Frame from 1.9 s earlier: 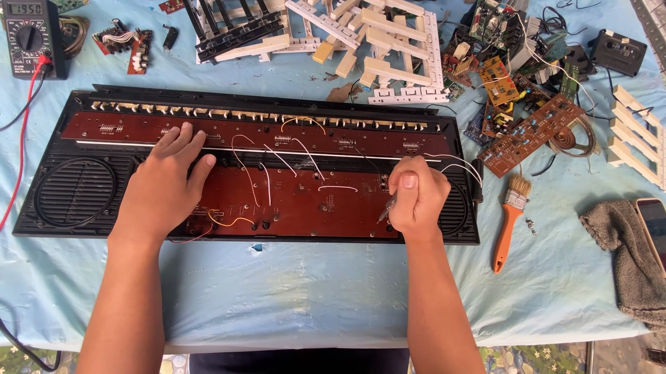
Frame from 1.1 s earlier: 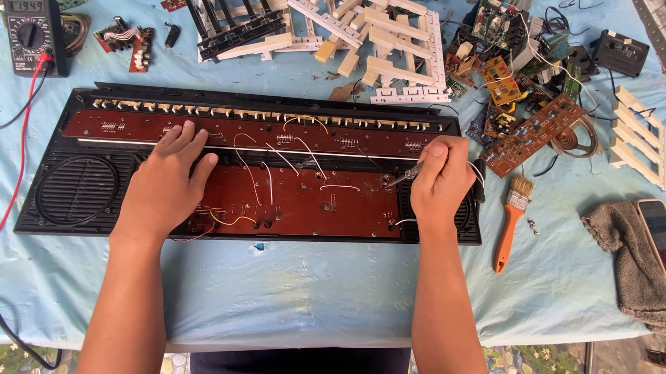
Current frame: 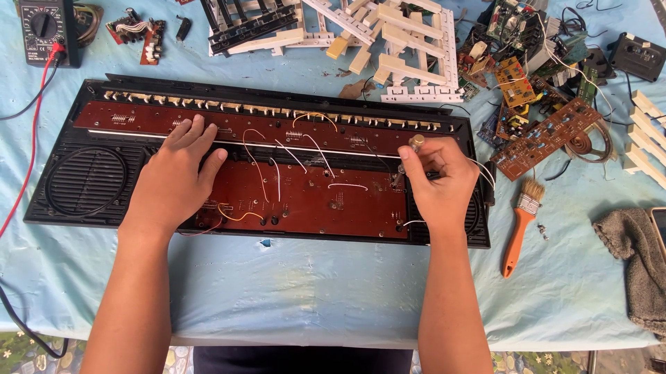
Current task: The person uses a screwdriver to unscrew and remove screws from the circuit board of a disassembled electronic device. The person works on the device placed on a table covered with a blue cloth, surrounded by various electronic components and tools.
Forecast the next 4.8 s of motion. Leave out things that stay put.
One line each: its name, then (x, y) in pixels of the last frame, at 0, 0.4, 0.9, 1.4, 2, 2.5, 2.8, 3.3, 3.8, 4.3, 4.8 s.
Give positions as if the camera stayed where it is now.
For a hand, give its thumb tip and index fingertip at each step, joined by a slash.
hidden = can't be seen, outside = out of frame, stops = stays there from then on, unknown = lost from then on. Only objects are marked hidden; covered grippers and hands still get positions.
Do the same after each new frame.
clear-handled tester screwdriver with brass cap: (408, 158) (414, 160) (406, 160) (400, 163) (407, 161) (400, 163) (389, 166) (391, 166) (403, 159) stops
right hand: (404, 148)/(414, 152) (406, 150)/(422, 154) (399, 153)/(415, 154) (385, 159)/(406, 165) (384, 155)/(420, 168) (377, 155)/(409, 171) (365, 166)/(398, 178) (370, 162)/(400, 176) (388, 151)/(415, 170) (387, 152)/(416, 168) (397, 154)/(394, 149)

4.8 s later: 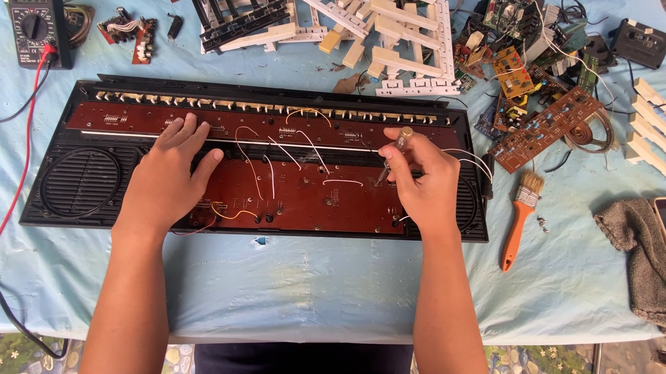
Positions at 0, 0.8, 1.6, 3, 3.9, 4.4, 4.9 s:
clear-handled tester screwdriver with brass cap: (392, 157) (399, 153) (387, 155) (377, 159) (360, 163) (352, 165) (346, 172)
right hand: (389, 148)/(386, 144) (393, 142)/(398, 146) (383, 147)/(387, 148) (373, 152)/(375, 154) (360, 157)/(359, 156) (353, 161)/(353, 159) (342, 170)/(346, 168)

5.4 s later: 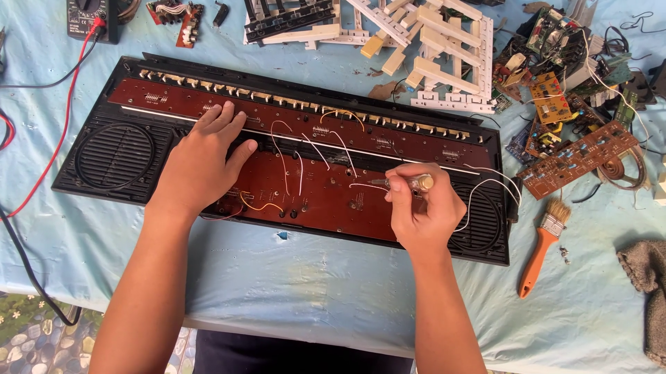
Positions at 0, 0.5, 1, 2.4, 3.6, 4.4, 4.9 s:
clear-handled tester screwdriver with brass cap: (400, 183) (397, 186) (392, 184) (385, 185) (377, 176) (391, 192) (407, 187)
right hand: (399, 175)/(401, 175) (395, 175)/(397, 179) (387, 173)/(391, 178) (367, 179)/(370, 175) (362, 179)/(365, 168) (382, 177)/(390, 185) (399, 173)/(411, 188)

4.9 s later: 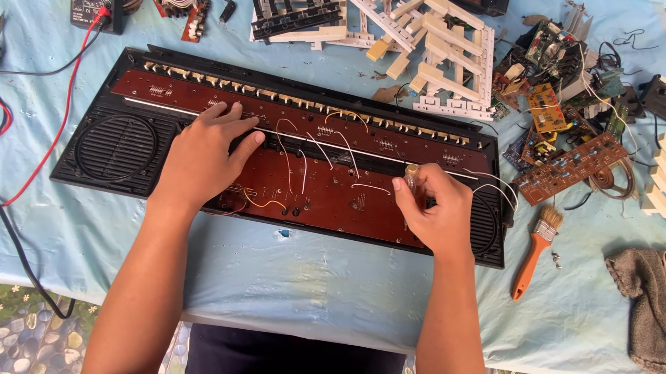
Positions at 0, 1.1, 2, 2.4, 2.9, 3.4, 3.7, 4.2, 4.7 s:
clear-handled tester screwdriver with brass cap: (409, 189) (412, 188) (388, 193) (374, 197) (373, 196) (367, 198) (359, 199) (381, 179) (365, 186)
right hand: (402, 175)/(413, 190) (403, 170)/(414, 186) (382, 184)/(391, 187) (367, 188)/(376, 187) (366, 188)/(376, 186) (358, 192)/(368, 191) (347, 194)/(358, 191) (378, 171)/(387, 174) (359, 178)/(368, 180)

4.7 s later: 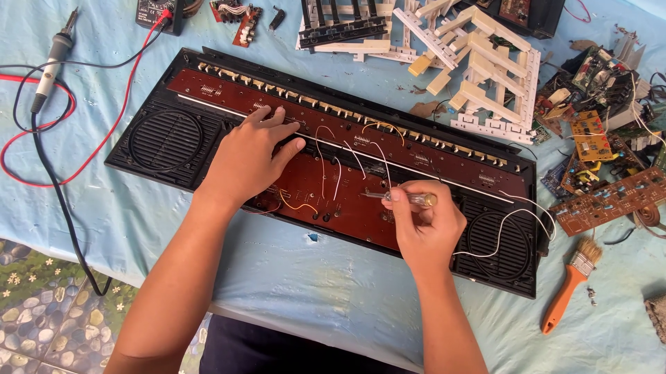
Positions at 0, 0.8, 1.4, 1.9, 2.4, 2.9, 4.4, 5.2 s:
clear-handled tester screwdriver with brass cap: (402, 197) (383, 197) (382, 197) (374, 198) (376, 199) (363, 203) (345, 207) (342, 214)
right hand: (397, 189)/(405, 193) (377, 189)/(385, 192) (374, 189)/(382, 193) (366, 192)/(373, 192) (369, 192)/(375, 193) (349, 202)/(356, 198) (333, 207)/(339, 200) (332, 215)/(338, 208)

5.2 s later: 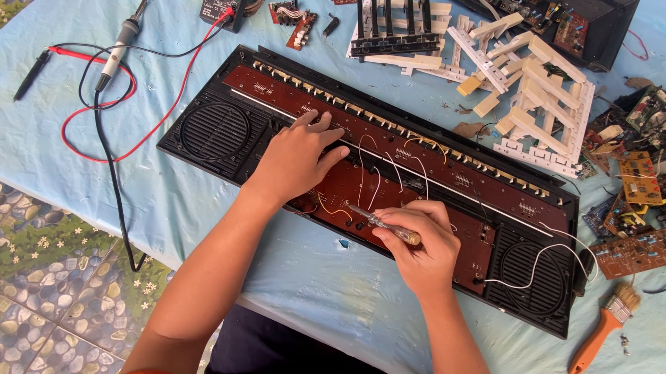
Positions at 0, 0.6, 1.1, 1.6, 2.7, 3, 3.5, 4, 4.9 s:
clear-handled tester screwdriver with brass cap: (384, 224) (383, 219) (380, 215) (380, 202) (381, 196) (379, 191) (362, 196) (361, 196) (348, 179)
left hand: (347, 148)/(343, 134) (347, 150)/(343, 135) (347, 149)/(343, 133) (347, 150)/(342, 134) (349, 149)/(342, 133) (351, 137)/(343, 137) (347, 131)/(343, 138) (346, 130)/(342, 135) (335, 124)/(333, 117)
right hand: (374, 224)/(380, 218) (375, 219)/(382, 213) (376, 214)/(383, 207) (377, 193)/(380, 191) (376, 194)/(385, 189) (370, 192)/(377, 185) (353, 201)/(357, 189) (351, 197)/(357, 184) (338, 185)/(340, 174)

